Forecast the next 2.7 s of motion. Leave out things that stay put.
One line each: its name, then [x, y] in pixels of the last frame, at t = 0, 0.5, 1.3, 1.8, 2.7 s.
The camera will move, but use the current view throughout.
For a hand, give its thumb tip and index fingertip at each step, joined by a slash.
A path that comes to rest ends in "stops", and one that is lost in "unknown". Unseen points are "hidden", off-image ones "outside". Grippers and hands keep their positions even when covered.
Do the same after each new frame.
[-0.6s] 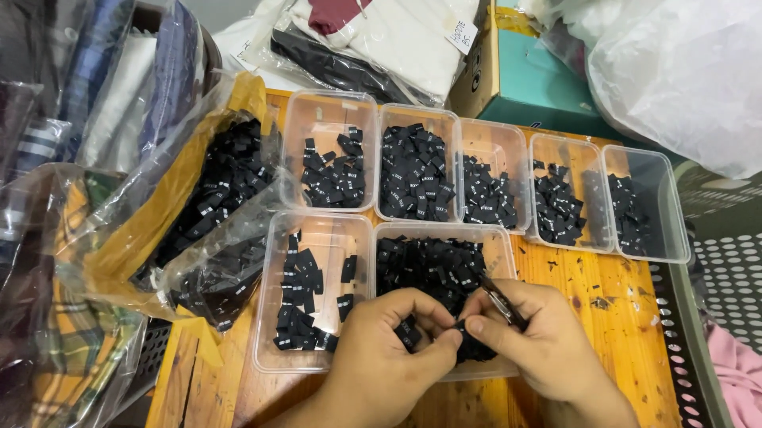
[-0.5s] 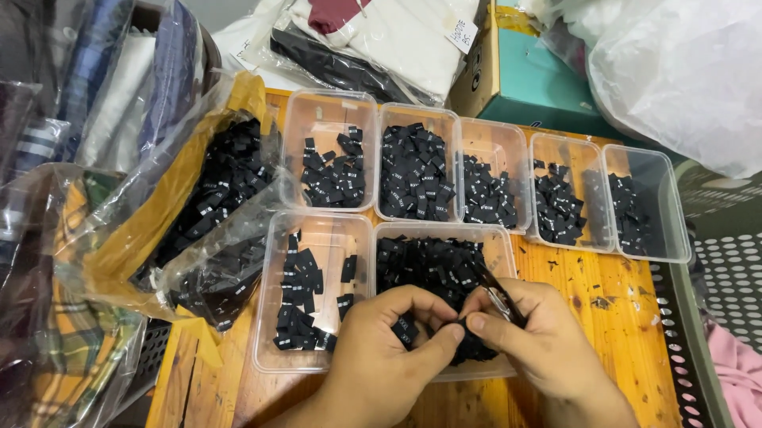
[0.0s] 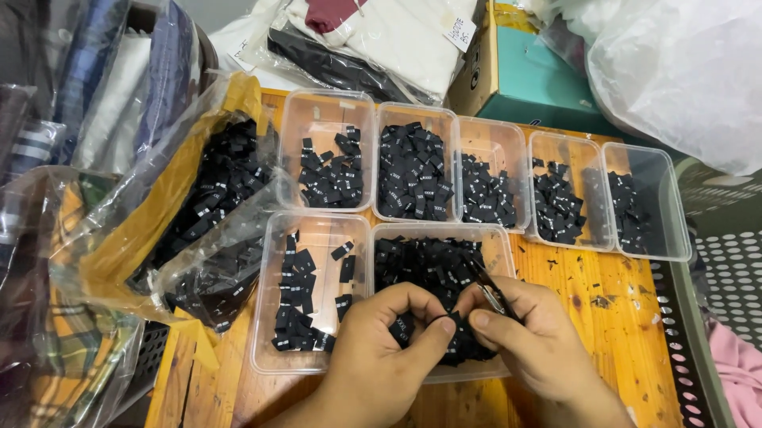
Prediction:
metal thread snips: [495, 298] [499, 302] [462, 314] [446, 317] [444, 318]
bunch of small black fabric labels: [426, 326] [426, 326] [405, 313] [396, 316] [394, 320]
left hand: [449, 320]/[445, 328] [452, 320]/[449, 325] [421, 303]/[428, 298] [415, 303]/[419, 298] [418, 309]/[422, 304]
right hand: [473, 314]/[461, 316] [463, 315]/[463, 320] [478, 331]/[452, 336] [456, 341]/[444, 342] [451, 340]/[435, 326]

